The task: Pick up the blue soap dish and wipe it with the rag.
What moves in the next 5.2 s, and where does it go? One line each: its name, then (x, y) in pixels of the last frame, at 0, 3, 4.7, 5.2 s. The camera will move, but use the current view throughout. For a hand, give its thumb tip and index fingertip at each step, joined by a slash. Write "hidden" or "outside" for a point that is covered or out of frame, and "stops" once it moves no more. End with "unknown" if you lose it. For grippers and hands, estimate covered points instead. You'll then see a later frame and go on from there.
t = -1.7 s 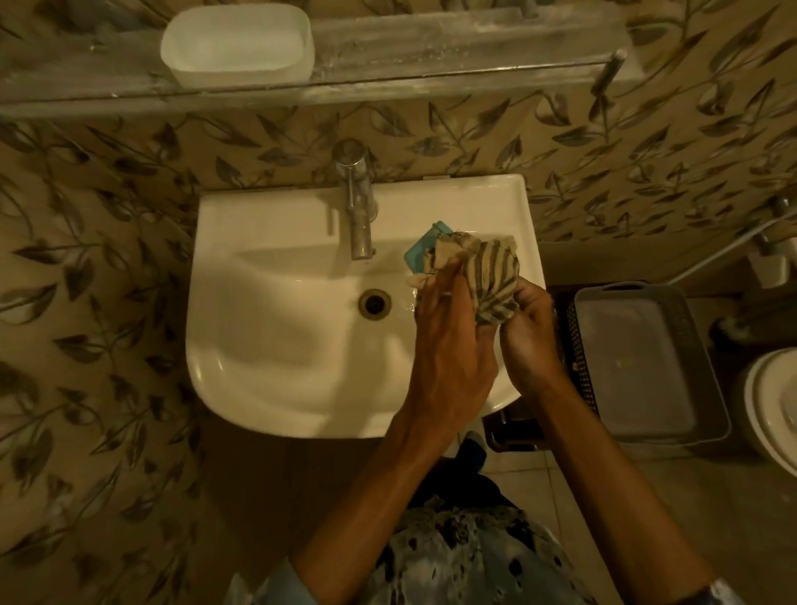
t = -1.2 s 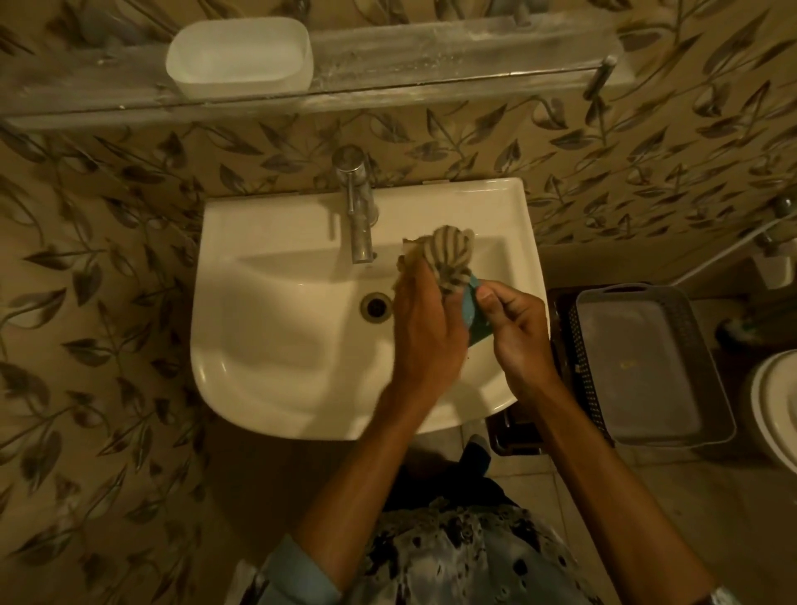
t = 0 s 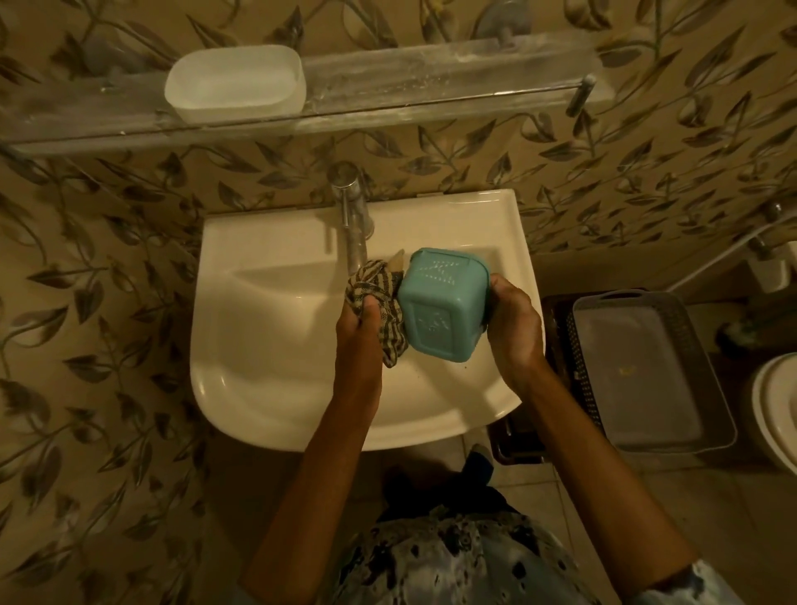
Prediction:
blue plastic soap dish: (445, 303) (500, 254) hidden (470, 272)
checked cloth rag: (377, 307) (367, 288) (469, 268) (333, 266)
left hand: (370, 299)/(373, 283) (336, 276)/(353, 265) (492, 320)/(504, 260) (294, 254)/(313, 237)
right hand: (484, 286)/(467, 290) (630, 236)/(539, 218) unknown

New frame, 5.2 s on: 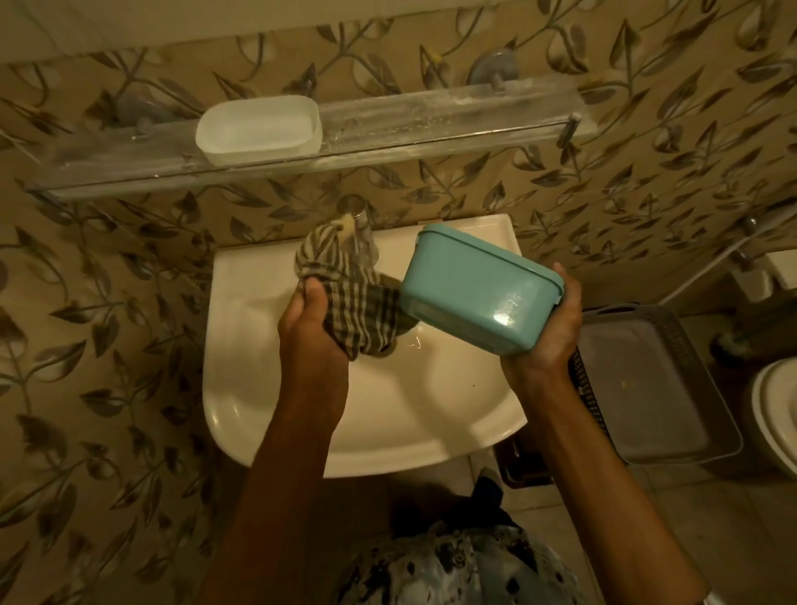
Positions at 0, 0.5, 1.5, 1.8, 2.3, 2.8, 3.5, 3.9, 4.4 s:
blue plastic soap dish: (481, 289) (445, 295) (459, 297) (446, 286) (424, 266) (488, 320) (476, 318) (471, 318) (482, 340)
checked cloth rag: (351, 289) (404, 350) (400, 227) (452, 286) (453, 297) (452, 280) (466, 292) (373, 298) (452, 252)
left hand: (316, 280)/(331, 264) (361, 319)/(397, 297) (408, 269)/(422, 255) (511, 353)/(518, 310) (495, 355)/(494, 317) (465, 329)/(460, 300) (485, 325)/(481, 295) (340, 274)/(368, 262) (453, 287)/(467, 259)
right hand: (550, 265)/(514, 277) (506, 266)/(471, 273) (508, 244)/(478, 283) (459, 275)/(491, 263) (481, 281)/(462, 290) (517, 263)/(488, 298) (512, 281)/(485, 308) (540, 277)/(484, 277) (531, 289)/(491, 280)

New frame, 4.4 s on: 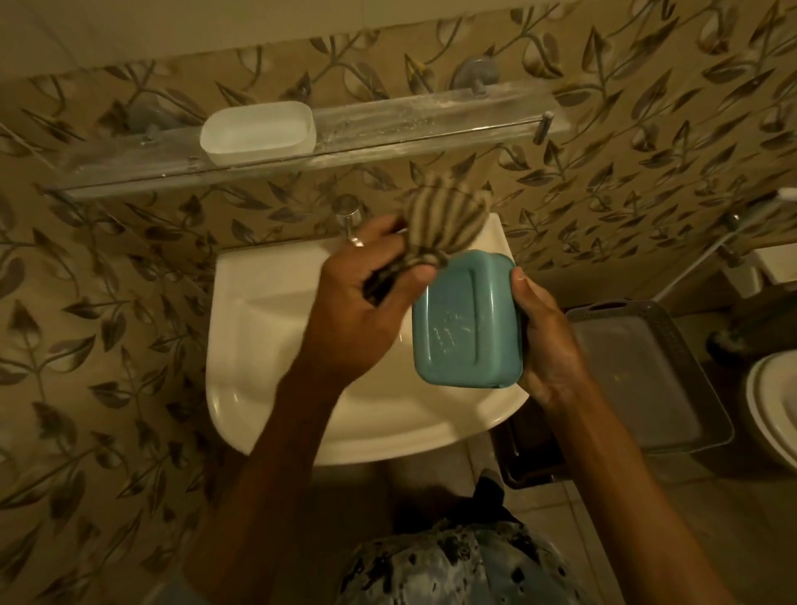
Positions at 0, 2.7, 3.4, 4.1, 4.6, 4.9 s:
blue plastic soap dish: (467, 321) (478, 312) (475, 270) (473, 268) (425, 316) (423, 321)
checked cloth rag: (432, 231) (465, 235) (359, 357) (424, 288) (360, 402) (366, 399)
left hand: (434, 263)/(446, 238) (453, 234)/(461, 205) (336, 320)/(328, 304) (425, 316)/(428, 269) (384, 308)/(397, 319) (386, 349)/(386, 323)
right hand: (511, 271)/(475, 265) (523, 251)/(483, 246) (516, 222)/(491, 227) (523, 226)/(495, 228) (392, 378)/(392, 351) (483, 286)/(481, 252)

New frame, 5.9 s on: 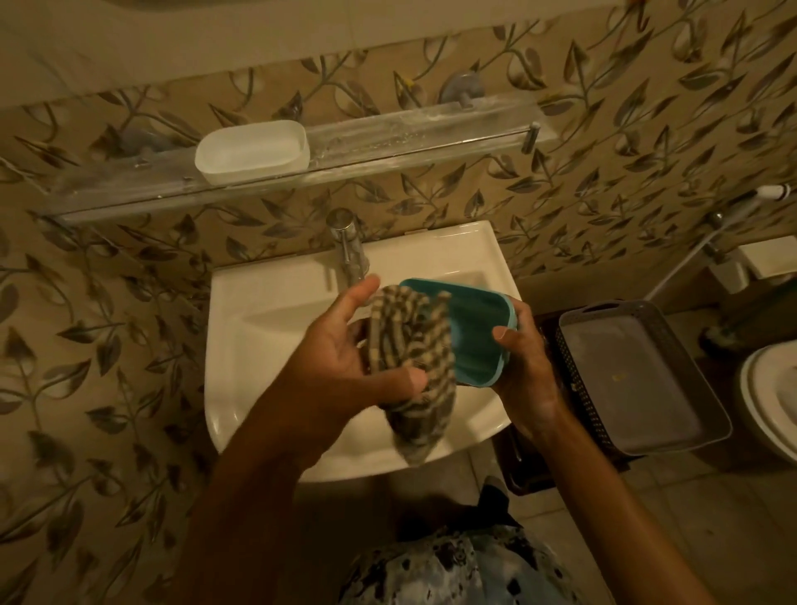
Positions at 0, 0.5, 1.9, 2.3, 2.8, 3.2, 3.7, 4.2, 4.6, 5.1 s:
blue plastic soap dish: (471, 329) (489, 345) (495, 366) (484, 355) (494, 371) (453, 357) (489, 384) (482, 371) (491, 358) (487, 369)
checked cloth rag: (412, 362) (431, 342) (494, 384) (509, 375) (478, 363) (465, 345) (477, 383) (500, 381) (477, 371) (460, 401)
left hand: (417, 386)/(392, 278) (476, 396)/(429, 331) (503, 402)/(485, 382) (533, 390)/(517, 348) (480, 378)/(481, 352) (501, 375)/(512, 353) (457, 417)/(486, 413) (491, 405)/(516, 400) (472, 389)/(490, 348) (460, 371)/(465, 370)
right hand: (490, 332)/(481, 300) (494, 348)/(493, 316) (529, 366)/(509, 338) (534, 359)/(527, 330) (516, 362)/(502, 337) (514, 343)/(490, 330) (505, 348)/(480, 355) (513, 336)/(478, 349) (512, 330)/(489, 323) (490, 345)/(472, 334)

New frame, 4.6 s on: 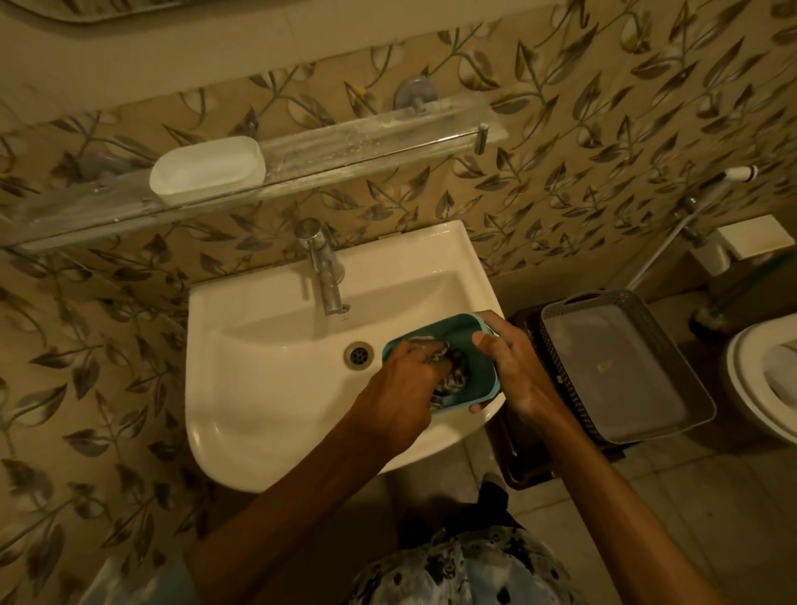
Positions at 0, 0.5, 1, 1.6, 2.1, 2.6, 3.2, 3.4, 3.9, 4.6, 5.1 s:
blue plastic soap dish: (455, 358) (449, 369) (416, 353) (457, 359) (443, 353) (416, 327) (402, 314) (415, 319) (395, 323) (403, 322) (415, 331)
checked cloth rag: (445, 372) (429, 402) (447, 375) (402, 374) (441, 394) (442, 379) (438, 355) (413, 369) (435, 364) (436, 370) (421, 386)
left hand: (440, 390)/(457, 348) (427, 372)/(434, 371) (442, 350)/(459, 335) (377, 338)/(396, 331) (451, 419)/(448, 361) (437, 394)/(454, 350) (445, 381)/(452, 334) (390, 401)/(409, 339) (447, 378)/(456, 346) (438, 391)/(447, 355) (390, 422)/(423, 395)
right hand: (472, 329)/(452, 324) (449, 346)/(435, 335) (462, 343)/(442, 327) (477, 334)/(461, 314) (465, 336)/(454, 313) (445, 306)/(435, 288) (441, 285)/(428, 272) (442, 298)/(428, 280) (430, 294)/(418, 281) (438, 293)/(429, 283) (460, 301)/(401, 325)

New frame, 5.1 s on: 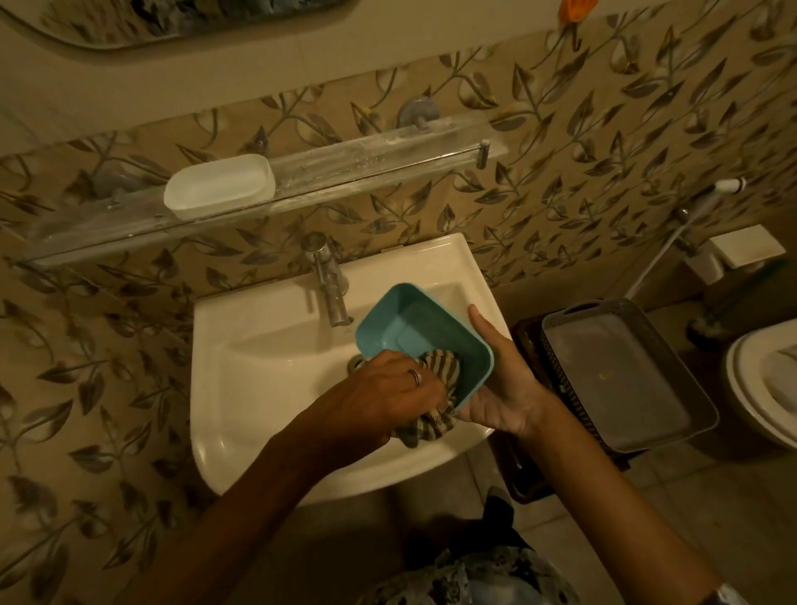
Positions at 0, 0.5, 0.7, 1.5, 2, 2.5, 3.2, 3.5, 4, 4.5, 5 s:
blue plastic soap dish: (423, 339) (411, 332) (409, 317) (402, 300) (408, 296) (408, 293) (413, 305) (434, 307) (413, 305) (426, 282) (419, 306)
checked cloth rag: (431, 393) (441, 387) (436, 367) (437, 347) (414, 353) (406, 338) (417, 346) (416, 359) (418, 340) (404, 344) (410, 351)
left hand: (401, 430)/(434, 402) (457, 410)/(462, 358) (461, 373)/(445, 329) (445, 363)/(438, 316) (395, 382)/(413, 323) (418, 353)/(407, 310) (437, 324)/(428, 303) (417, 381)/(423, 345) (446, 364)/(438, 306) (407, 370)/(405, 321) (445, 359)/(429, 315)
right hand: (467, 309)/(409, 333) (445, 316)/(409, 324) (447, 315)/(411, 320) (445, 298)/(412, 301) (450, 290)/(420, 288) (434, 307)/(416, 296) (438, 308)/(412, 299) (474, 284)/(440, 277) (439, 283)/(417, 277) (469, 254)/(434, 244) (462, 297)/(429, 284)

